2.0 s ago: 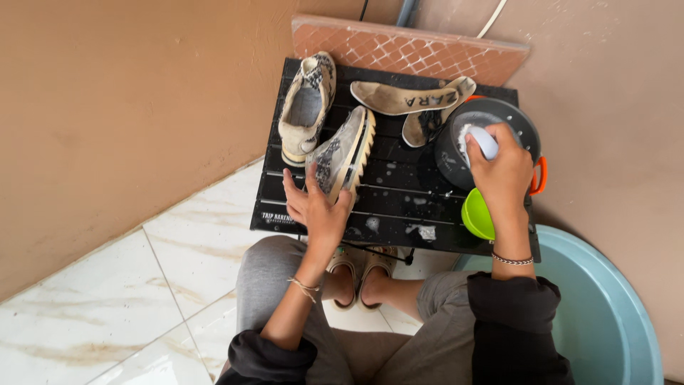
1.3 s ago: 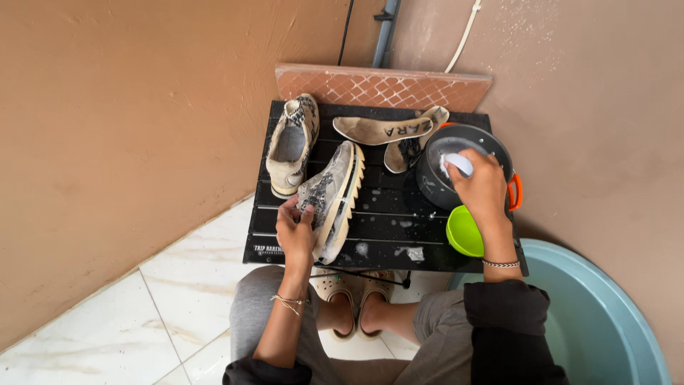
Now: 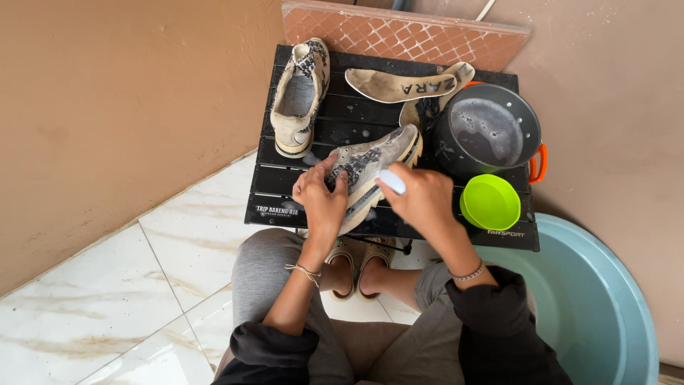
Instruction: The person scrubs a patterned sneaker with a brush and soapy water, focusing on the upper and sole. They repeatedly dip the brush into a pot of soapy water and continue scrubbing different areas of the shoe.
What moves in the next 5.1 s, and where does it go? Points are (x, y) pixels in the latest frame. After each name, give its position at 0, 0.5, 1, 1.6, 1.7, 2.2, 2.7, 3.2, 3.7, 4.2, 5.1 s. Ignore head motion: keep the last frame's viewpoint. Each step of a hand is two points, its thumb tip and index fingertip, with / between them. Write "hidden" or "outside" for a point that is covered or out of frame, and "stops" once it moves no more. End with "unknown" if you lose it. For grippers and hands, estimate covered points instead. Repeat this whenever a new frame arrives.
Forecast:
pale blue scrub brush: (391, 182) (387, 201) (385, 205) (390, 189) (380, 204) (392, 184) (384, 195) (385, 191) (395, 186) (385, 191) (391, 182)
right hand: (382, 184)/(388, 179) (375, 208)/(382, 206) (371, 209)/(379, 205) (377, 191)/(391, 185) (366, 208)/(374, 205) (379, 186)/(393, 181) (371, 200)/(379, 193) (373, 187)/(381, 186) (382, 186)/(389, 186) (372, 190)/(379, 186) (376, 182)/(388, 178)

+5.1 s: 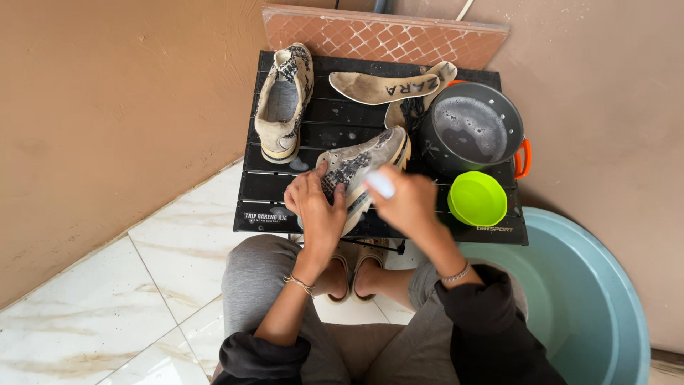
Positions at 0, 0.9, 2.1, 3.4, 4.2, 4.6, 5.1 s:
pale blue scrub brush: (379, 184) (392, 178) (393, 190) (411, 176) (392, 190) (393, 192) (399, 174)
left hand: (341, 188)/(323, 166) (342, 189)/(325, 166) (366, 213)/(323, 162) (358, 212)/(341, 157) stops
right hand: (365, 185)/(377, 180) (378, 179)/(388, 172) (378, 180)/(383, 178) (396, 166)/(406, 162) (376, 184)/(382, 183) (378, 187)/(384, 181) (380, 176)/(394, 171)

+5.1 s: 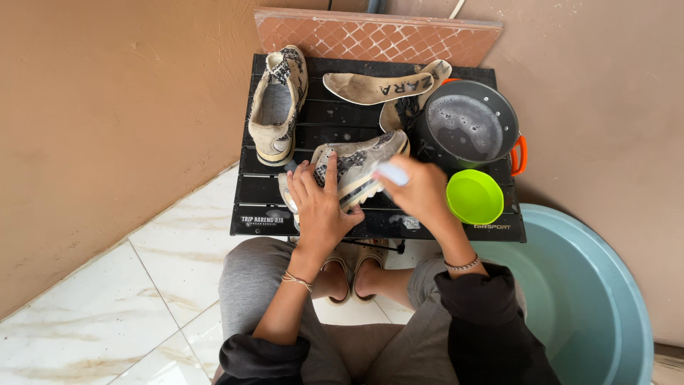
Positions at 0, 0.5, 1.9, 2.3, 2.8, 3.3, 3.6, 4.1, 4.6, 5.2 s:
pale blue scrub brush: (392, 173) (408, 160) (388, 178) (396, 182) (412, 175) (414, 179) (404, 184) (401, 167) (388, 192) (382, 198)
right hand: (374, 176)/(387, 170) (396, 158)/(408, 157) (372, 175)/(383, 172) (382, 172)/(387, 167) (399, 167)/(406, 169) (401, 169)/(409, 166) (389, 180)/(396, 176) (383, 169)/(395, 168) (374, 185)/(381, 186) (368, 194)/(375, 192)

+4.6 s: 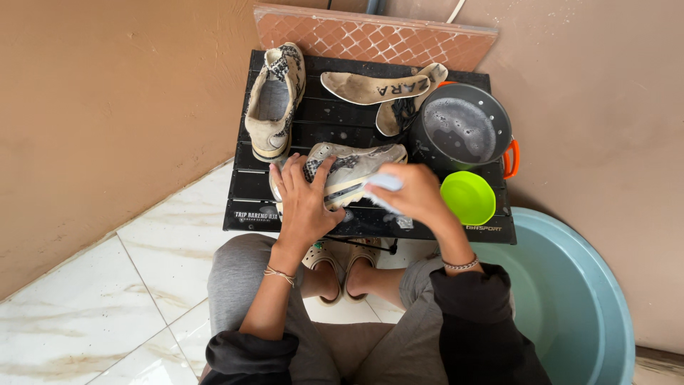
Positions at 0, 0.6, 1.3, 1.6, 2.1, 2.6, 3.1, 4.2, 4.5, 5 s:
patterned beige sneaker: (340, 175) (339, 176) (341, 176) (340, 176) (340, 177) (343, 180) (339, 168) (336, 159) (336, 157) (353, 158)
pale blue scrub brush: (383, 190) (376, 196) (399, 182) (389, 186) (404, 164) (412, 156) (396, 152) (373, 203) (359, 222) (361, 200)
left hand: (335, 210)/(332, 158) (336, 209)/(329, 158) (337, 211)/(333, 160) (338, 212)/(333, 161) (338, 211)/(335, 162) (330, 209)/(351, 168) (323, 194)/(364, 163) (355, 167)/(331, 183) (347, 169)/(317, 175) (354, 174)/(331, 178)
right hand: (369, 183)/(376, 184) (363, 192)/(369, 191) (384, 176)/(395, 174) (379, 181)/(388, 179) (388, 163)/(398, 166) (395, 158)/(404, 162) (357, 191)/(381, 152) (366, 207)/(376, 211) (351, 227)/(364, 227) (347, 205)/(352, 203)

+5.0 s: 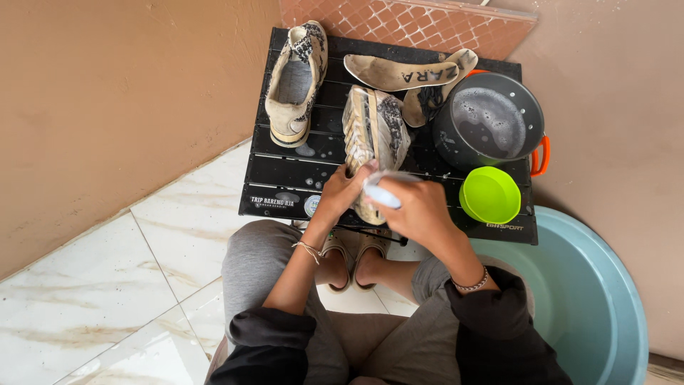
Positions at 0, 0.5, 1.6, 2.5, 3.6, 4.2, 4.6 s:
pale blue scrub brush: (383, 191) (388, 214) (372, 212) (373, 224) (366, 216) (375, 193) (371, 197)
left hand: (375, 164)/(349, 167) (384, 169)/(346, 166) (368, 162)/(342, 144) (363, 159)/(345, 144) (363, 159)/(349, 147) (354, 155)/(349, 145) (351, 153)/(348, 145)
right hand: (369, 197)/(373, 194) (382, 222)/(387, 222) (362, 219)/(374, 220) (370, 233)/(363, 224) (363, 225)/(361, 219) (370, 176)/(367, 181) (366, 170)/(360, 176)

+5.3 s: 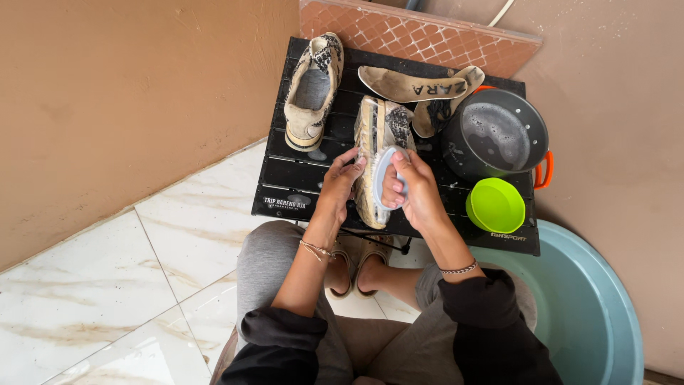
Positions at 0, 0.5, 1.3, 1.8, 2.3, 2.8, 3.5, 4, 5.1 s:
pale blue scrub brush: (388, 178) (376, 192) (377, 200) (388, 224) (380, 228) (382, 207) (383, 213) (384, 218) (388, 219)
left hand: (364, 157)/(357, 150) (364, 159)/(357, 151) (363, 159)/(356, 152) (365, 159)/(357, 151) (367, 159)/(358, 151) (366, 157)/(358, 150) (363, 157)/(355, 151) (363, 160)/(355, 152) (377, 177)/(357, 155)
right hand: (396, 154)/(390, 163) (384, 167)/(377, 175) (379, 178)/(373, 185) (381, 222)/(376, 230) (377, 227)/(373, 236) (377, 206)/(375, 211) (378, 213)/(371, 220) (376, 222)/(373, 229) (379, 224)/(382, 232)

